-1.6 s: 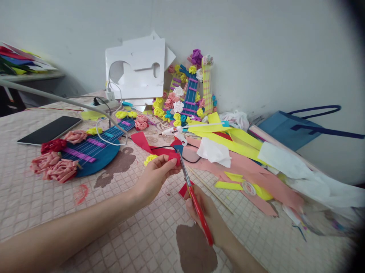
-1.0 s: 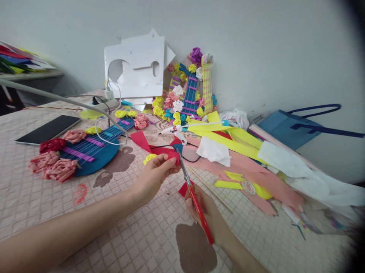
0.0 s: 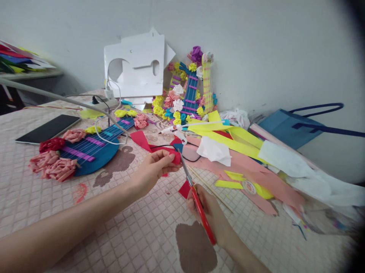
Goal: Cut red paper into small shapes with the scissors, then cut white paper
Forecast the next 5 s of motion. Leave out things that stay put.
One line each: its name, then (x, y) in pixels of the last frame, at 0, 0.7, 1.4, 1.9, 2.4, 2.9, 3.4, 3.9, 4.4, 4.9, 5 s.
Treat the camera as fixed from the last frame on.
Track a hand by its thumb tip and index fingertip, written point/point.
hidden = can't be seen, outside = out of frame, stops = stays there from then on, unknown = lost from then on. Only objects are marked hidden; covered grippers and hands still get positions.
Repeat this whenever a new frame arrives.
red and yellow scissors: (194, 193) (194, 193) (195, 192) (196, 192) (196, 192) (197, 192) (209, 181) (210, 179) (203, 182) (203, 182) (206, 181)
small red paper petal: (176, 158) (175, 157) (174, 158) (174, 161) (174, 161) (176, 159) (183, 175) (189, 185) (182, 174) (183, 177) (187, 184)
left hand: (177, 156)/(171, 160) (178, 155)/(173, 159) (177, 155)/(172, 160) (176, 157)/(171, 161) (176, 157)/(171, 161) (177, 157)/(171, 161) (186, 171)/(180, 177) (192, 181)/(187, 187) (186, 171)/(179, 176) (187, 174)/(180, 178) (190, 182)/(183, 185)
right hand: (186, 199)/(191, 202) (186, 200)/(193, 203) (186, 199)/(193, 205) (190, 199)/(193, 206) (189, 200)/(194, 206) (194, 196)/(189, 203) (191, 188)/(195, 188) (190, 188)/(195, 185) (189, 190)/(193, 193) (187, 191)/(193, 193) (188, 191)/(194, 189)

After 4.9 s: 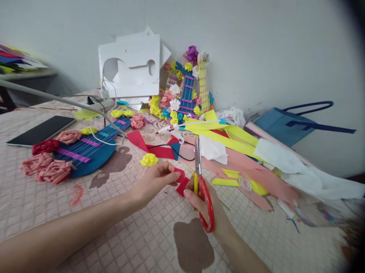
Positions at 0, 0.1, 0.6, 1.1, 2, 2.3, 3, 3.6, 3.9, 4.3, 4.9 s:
red and yellow scissors: (200, 180) (203, 179) (204, 176) (203, 177) (192, 189) stops
small red paper petal: (180, 176) (184, 183) (185, 187) (185, 185) (174, 159) (174, 158) (173, 159) (174, 159) (173, 158) stops
left hand: (184, 173)/(177, 178) (187, 181)/(180, 184) (185, 192)/(190, 178) (188, 187)/(181, 189) (174, 158)/(166, 160) (175, 158)/(165, 160) (175, 159)/(166, 161) (175, 158)/(166, 160) (174, 158)/(167, 159) (173, 156)/(168, 158) (172, 156)/(166, 159)
right hand: (184, 190)/(190, 191) (185, 190)/(191, 188) (190, 190)/(191, 186) (186, 189)/(191, 186) (185, 195)/(191, 202) (184, 197)/(190, 202) stops

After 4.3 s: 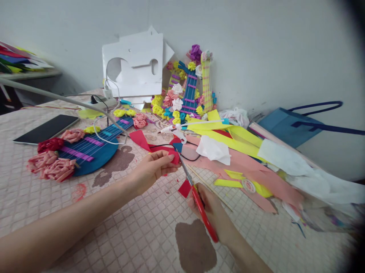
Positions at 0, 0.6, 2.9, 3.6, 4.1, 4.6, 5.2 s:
red and yellow scissors: (194, 191) (195, 191) (195, 191) (204, 175) (194, 188) (192, 188) (189, 189)
small red paper petal: (175, 158) (173, 156) (171, 159) (186, 181) (175, 159) (173, 157) (173, 157)
left hand: (176, 156)/(170, 158) (174, 155)/(168, 159) (173, 158)/(167, 159) (190, 182)/(184, 184) (177, 157)/(167, 160) (175, 154)/(165, 159) (175, 153)/(165, 158)
right hand: (186, 199)/(194, 201) (186, 199)/(193, 202) (187, 199)/(197, 205) (186, 185)/(192, 183) (185, 192)/(191, 200) unknown

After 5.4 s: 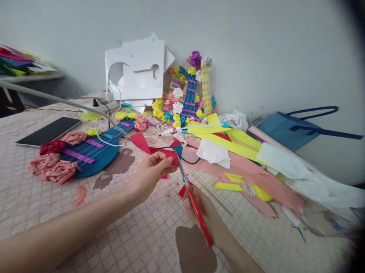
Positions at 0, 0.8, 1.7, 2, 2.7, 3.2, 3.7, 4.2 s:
red and yellow scissors: (190, 193) (203, 186) (212, 180) (214, 178) (215, 178) (213, 178) (213, 178) (217, 179)
small red paper petal: (173, 160) (166, 152) (168, 166) (178, 184) stops
left hand: (176, 157)/(166, 162) (169, 152)/(162, 154) (167, 167)/(168, 171) (170, 170)/(175, 166) (163, 170)/(165, 174) (163, 173)/(164, 177) (165, 179)/(165, 180) (163, 177)/(165, 178)
right hand: (181, 202)/(188, 204) (194, 190)/(201, 195) (210, 185)/(217, 186) (213, 183)/(219, 185) (215, 183)/(220, 180) (215, 185)/(218, 179) (215, 180)/(216, 177) (207, 183)/(205, 179)

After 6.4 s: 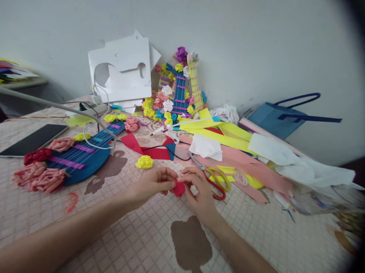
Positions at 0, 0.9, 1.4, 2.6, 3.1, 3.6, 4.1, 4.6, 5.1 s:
left hand: (179, 183)/(177, 179) (172, 187)/(179, 188) (174, 186)/(181, 180) (179, 188)/(177, 183) (181, 191)/(176, 182) (181, 185)/(177, 188) (181, 185)/(176, 187) (182, 186)/(179, 188) (182, 183)/(180, 186)
right hand: (185, 184)/(180, 182) (184, 180)/(183, 185) (181, 185)/(185, 187) (179, 185)/(181, 188) (178, 184)/(181, 189) (181, 181)/(182, 185) stops

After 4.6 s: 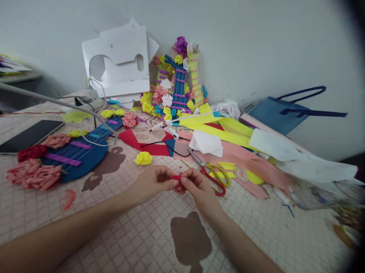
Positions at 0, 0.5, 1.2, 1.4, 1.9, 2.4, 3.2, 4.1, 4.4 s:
small red paper petal: (179, 180) (179, 179) (179, 182) (177, 180) (178, 180) (179, 181) (177, 179) (173, 176) (172, 175)
left hand: (181, 183)/(178, 184) (182, 180)/(180, 182) (180, 181)/(174, 184) (180, 182)/(174, 184) (179, 174)/(176, 184) (180, 179)/(175, 184) (179, 177)/(174, 181) (176, 174)/(173, 176) (175, 176)/(171, 178)
right hand: (181, 177)/(183, 182) (181, 177)/(183, 181) (183, 174)/(180, 183) (178, 179)/(180, 182) (181, 177)/(184, 183) (184, 173)/(181, 184) (176, 182)/(180, 186) (175, 181)/(178, 184) (175, 172)/(178, 177)

